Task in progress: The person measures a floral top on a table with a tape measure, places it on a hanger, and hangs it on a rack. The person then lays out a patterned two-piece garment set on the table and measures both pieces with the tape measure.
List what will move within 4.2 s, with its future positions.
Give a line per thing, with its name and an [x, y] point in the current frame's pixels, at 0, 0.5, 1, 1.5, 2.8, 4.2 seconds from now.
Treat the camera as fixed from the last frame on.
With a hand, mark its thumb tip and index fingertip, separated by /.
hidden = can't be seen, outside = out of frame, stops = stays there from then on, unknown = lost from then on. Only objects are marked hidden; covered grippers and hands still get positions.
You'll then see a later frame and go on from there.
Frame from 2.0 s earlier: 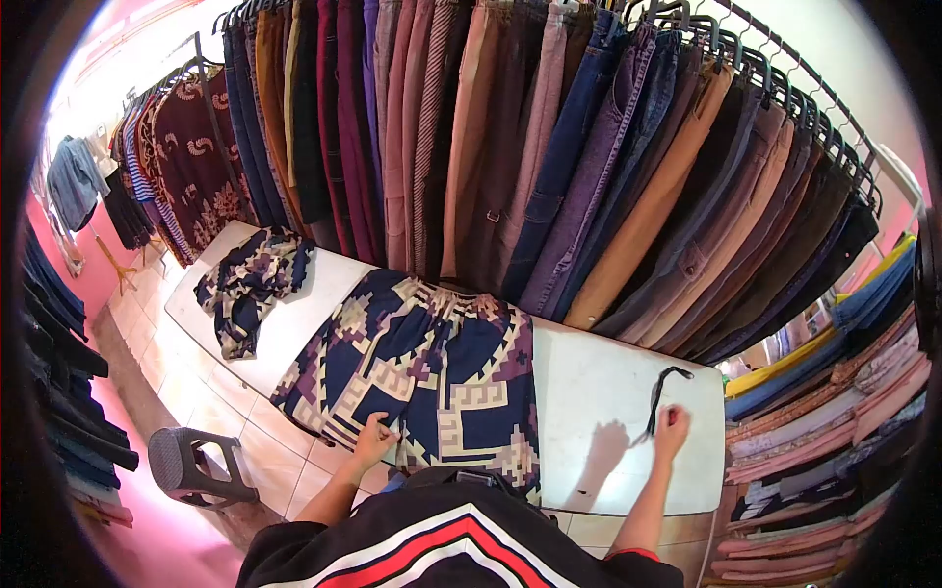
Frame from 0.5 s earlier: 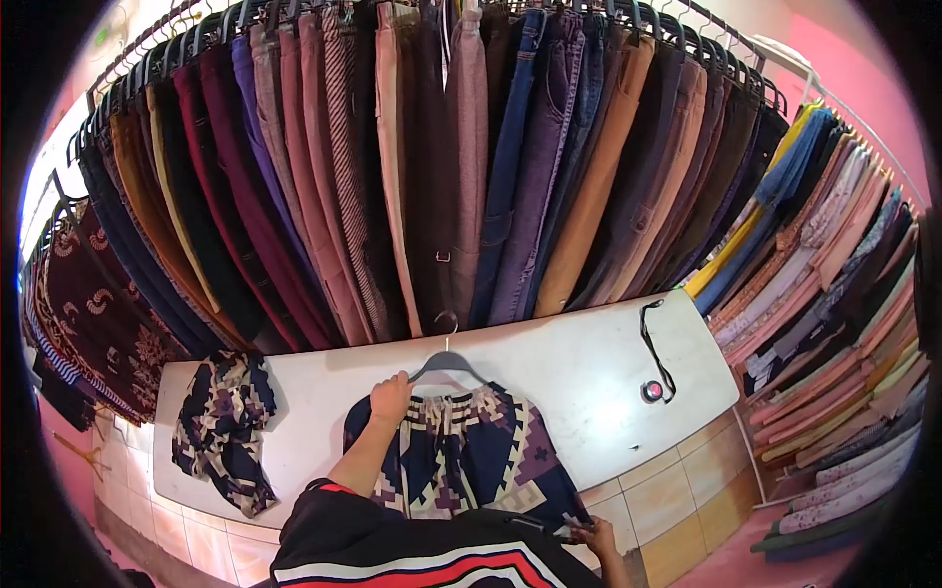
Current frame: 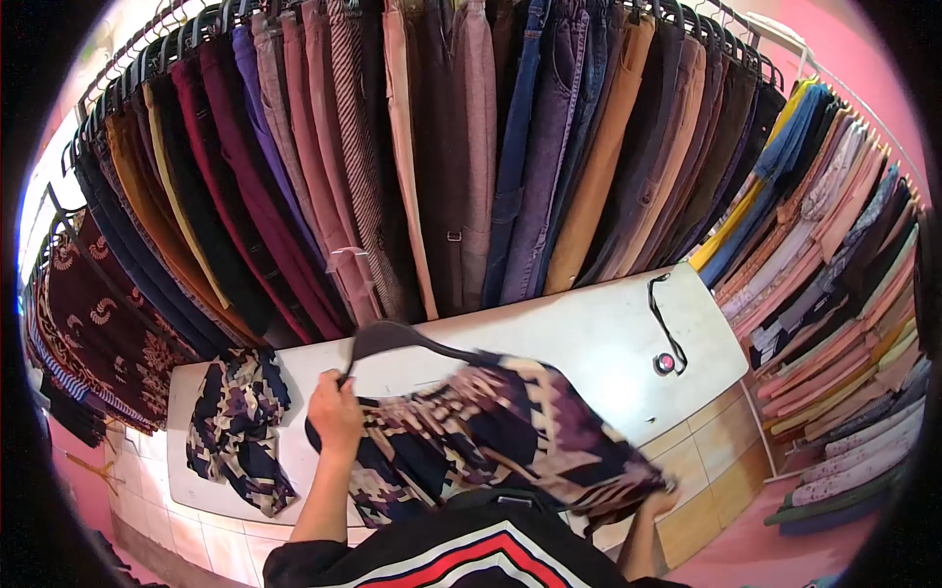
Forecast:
navy patterned pants on a hanger: [471, 434] [427, 412] [439, 414] [458, 423] stops
round tape measure with black strap: [664, 363] [664, 363] [664, 363] [691, 344] [679, 335] [620, 356]
left hand: [350, 381]/[339, 377] [267, 452]/[263, 456] [270, 454]/[261, 459] [477, 421]/[448, 399] [498, 409]/[458, 386] [347, 381]/[324, 364]
right hand: [669, 485]/[673, 476] [530, 363]/[542, 338] [587, 377]/[601, 361] [672, 357]/[681, 342] [668, 333]/[676, 323] [608, 360]/[610, 336]

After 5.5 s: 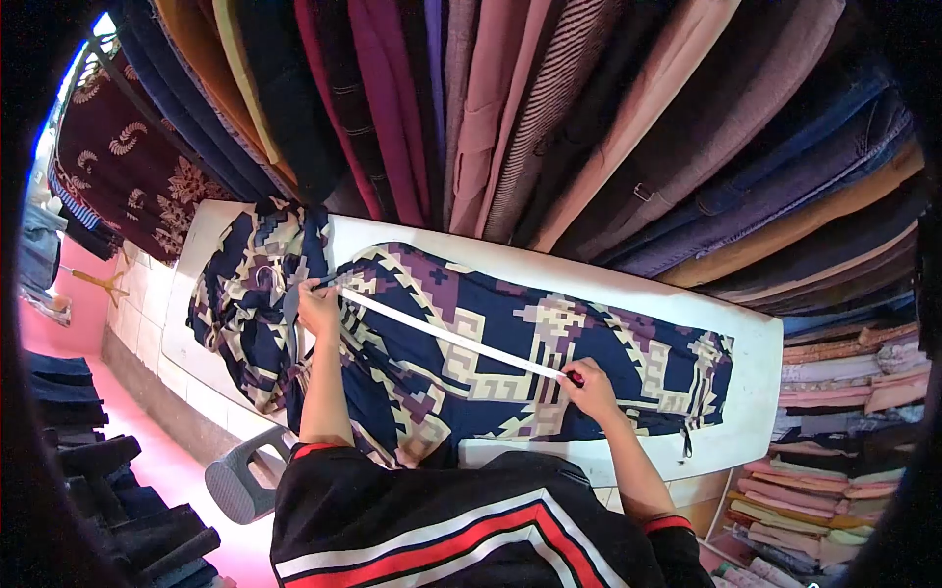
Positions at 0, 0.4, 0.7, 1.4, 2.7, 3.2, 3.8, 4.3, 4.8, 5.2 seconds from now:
round tape measure with black strap: [574, 379] [643, 353] [644, 355] [658, 354] [734, 376] [714, 389] [799, 461] [760, 432] [744, 427] [741, 420]
left hand: [334, 287]/[316, 284] [337, 286]/[319, 282] [342, 287]/[318, 282] [615, 372]/[613, 349] [605, 377]/[615, 351] [613, 379]/[622, 349] [613, 376]/[618, 354] [705, 390]/[710, 383] [732, 403]/[728, 402] [737, 370]/[733, 368]
right hand: [561, 379]/[567, 372] [630, 354]/[637, 351] [629, 356]/[637, 353] [647, 358]/[651, 354] [731, 378]/[732, 372] [705, 391]/[715, 382] [792, 455]/[801, 456] [753, 429]/[763, 426] [737, 424]/[744, 413] [734, 420]/[743, 406]

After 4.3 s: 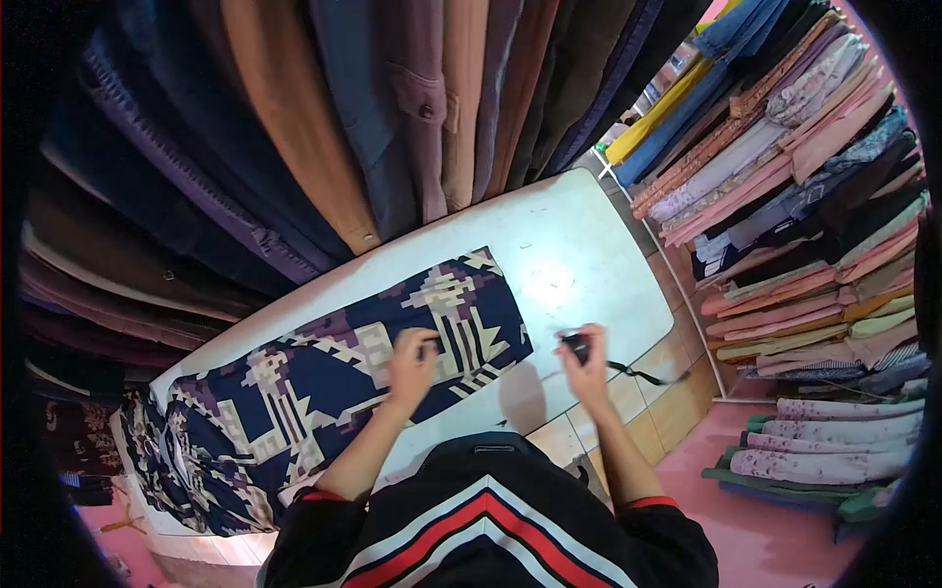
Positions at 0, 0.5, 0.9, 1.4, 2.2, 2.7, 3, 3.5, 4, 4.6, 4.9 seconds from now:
navy patterned pants on a hanger: [312, 385] [312, 385] [312, 385] [312, 385] [312, 385] [312, 385] [312, 385] [312, 385] [300, 398] [319, 437] [325, 462]
round tape measure with black strap: [575, 345] [548, 351] [536, 345] [540, 381] [557, 374] [752, 262] [582, 295] [570, 321] stops
left hand: [434, 348]/[433, 337] [522, 325]/[521, 324] [502, 283]/[501, 281] [484, 249]/[479, 244] [460, 260]/[454, 245] [333, 430]/[308, 422] [341, 432]/[308, 424] [280, 456]/[267, 449] [186, 482]/[183, 485] [178, 488]/[172, 489] [222, 481]/[207, 479]
right hand: [561, 346]/[577, 333] [536, 350]/[535, 333] [524, 349]/[528, 325] [534, 385]/[536, 360] [549, 374]/[561, 345] [744, 247]/[763, 218] [568, 298]/[581, 274] [453, 372]/[463, 335] [450, 446]/[455, 438] [524, 494]/[529, 493] [528, 496]/[558, 493]

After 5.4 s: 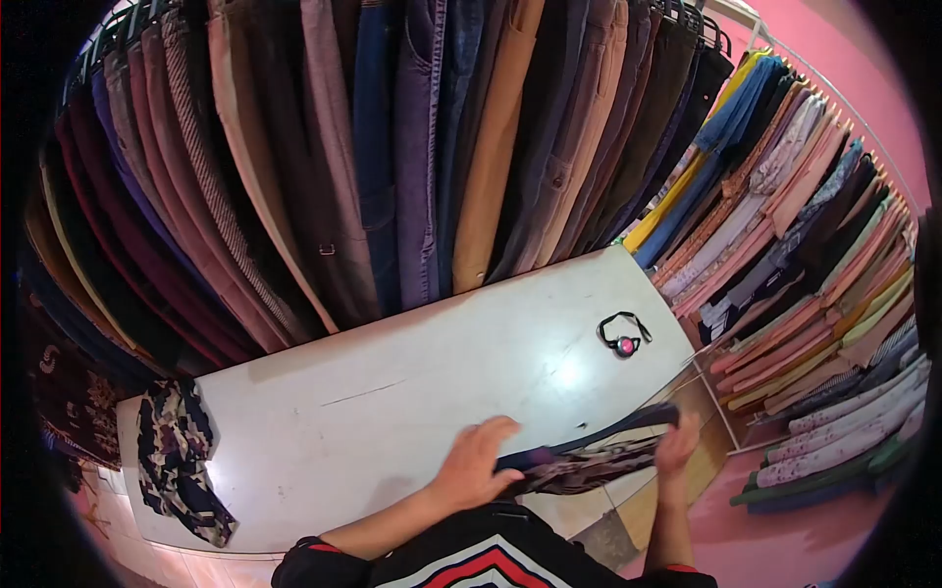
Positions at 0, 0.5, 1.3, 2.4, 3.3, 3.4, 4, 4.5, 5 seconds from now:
navy patterned pants on a hanger: [589, 465] [572, 398] [554, 386] stops
round tape measure with black strap: [626, 345] hidden hidden [715, 252] [598, 346] [601, 352] [592, 349] stops
navy patterned short-sleeve top: [177, 456] [177, 456] [177, 456] [177, 456] [177, 456] [177, 456] [167, 449] [263, 473] [289, 480]
left hand: [517, 457]/[511, 427] [426, 435]/[416, 429] [422, 435]/[415, 432] [421, 435]/[415, 433] [421, 436]/[414, 433] [424, 440]/[415, 435] [214, 506]/[198, 499] [307, 520]/[308, 506] [284, 527]/[246, 508]
right hand: [670, 426]/[679, 411] [603, 306]/[605, 302] [563, 315]/[559, 299] [719, 239]/[716, 244] [599, 366]/[593, 338] [590, 381]/[591, 349] [462, 471]/[462, 448] [366, 478]/[361, 447] [367, 520]/[370, 514]

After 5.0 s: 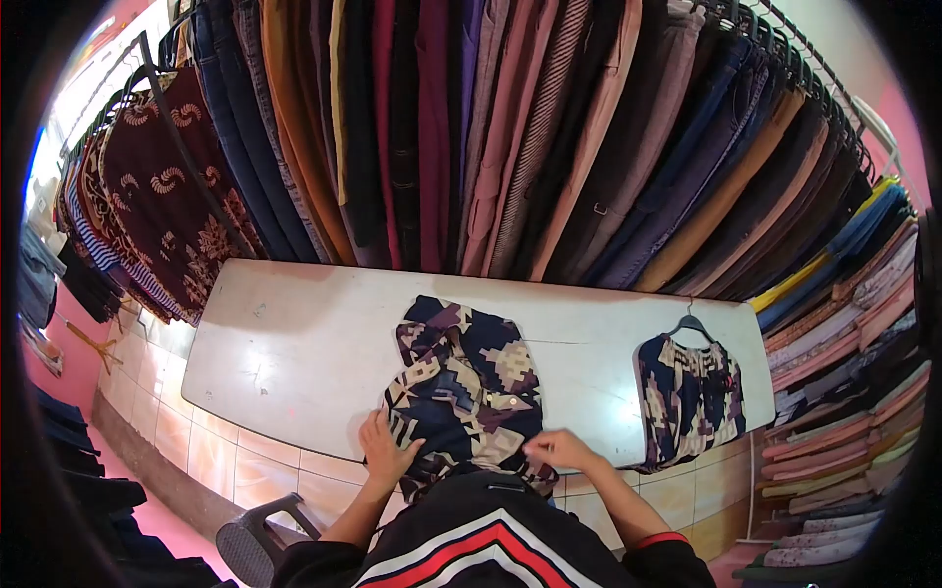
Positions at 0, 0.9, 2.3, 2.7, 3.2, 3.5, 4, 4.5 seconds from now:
navy patterned short-sleeve top: [465, 394] [485, 427] [500, 534] [466, 480] [432, 443] [435, 426] [446, 415] [428, 415]
left hand: [419, 441]/[389, 410] [378, 483]/[378, 478] [291, 464]/[296, 454] [286, 408]/[275, 397] [287, 363]/[284, 356] [286, 350]/[281, 344] [286, 360]/[285, 351] [265, 323]/[268, 323]
right hand: [529, 453]/[527, 449] [533, 447]/[539, 436] [659, 517]/[665, 510] [679, 441]/[681, 451] [647, 413]/[653, 429] [633, 386]/[639, 399] [639, 363]/[642, 377] [595, 411]/[597, 401]

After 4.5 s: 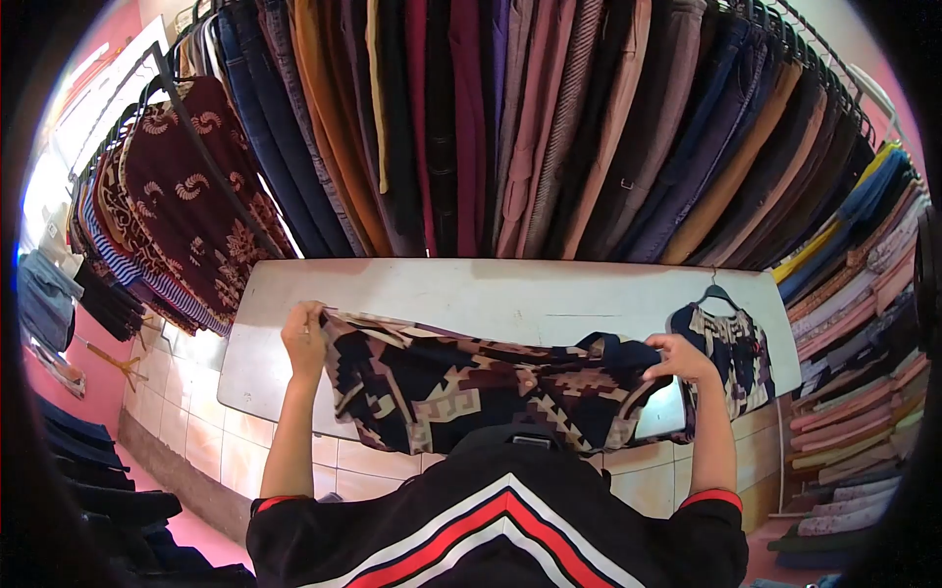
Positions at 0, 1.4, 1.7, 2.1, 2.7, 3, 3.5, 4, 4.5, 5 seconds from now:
navy patterned short-sleeve top: [486, 385] [487, 364] [490, 382] [494, 371] [498, 345] [492, 375] [487, 376] [488, 368] [486, 362] [493, 357]
left hand: [317, 308]/[320, 308] [363, 409]/[362, 417] [358, 410]/[366, 408] [319, 292]/[320, 286] [328, 365]/[308, 318] [369, 435]/[367, 410] [411, 416]/[395, 387] [368, 357]/[338, 353] [379, 311]/[358, 309] [324, 308]/[320, 309]
right hand: [643, 368]/[642, 360] [627, 418]/[621, 416] [639, 440]/[630, 427] [699, 312]/[692, 307] [686, 386]/[695, 361] [624, 440]/[631, 422] [596, 416]/[610, 397] [604, 334]/[624, 322] [622, 325]/[621, 330] [671, 304]/[681, 298]

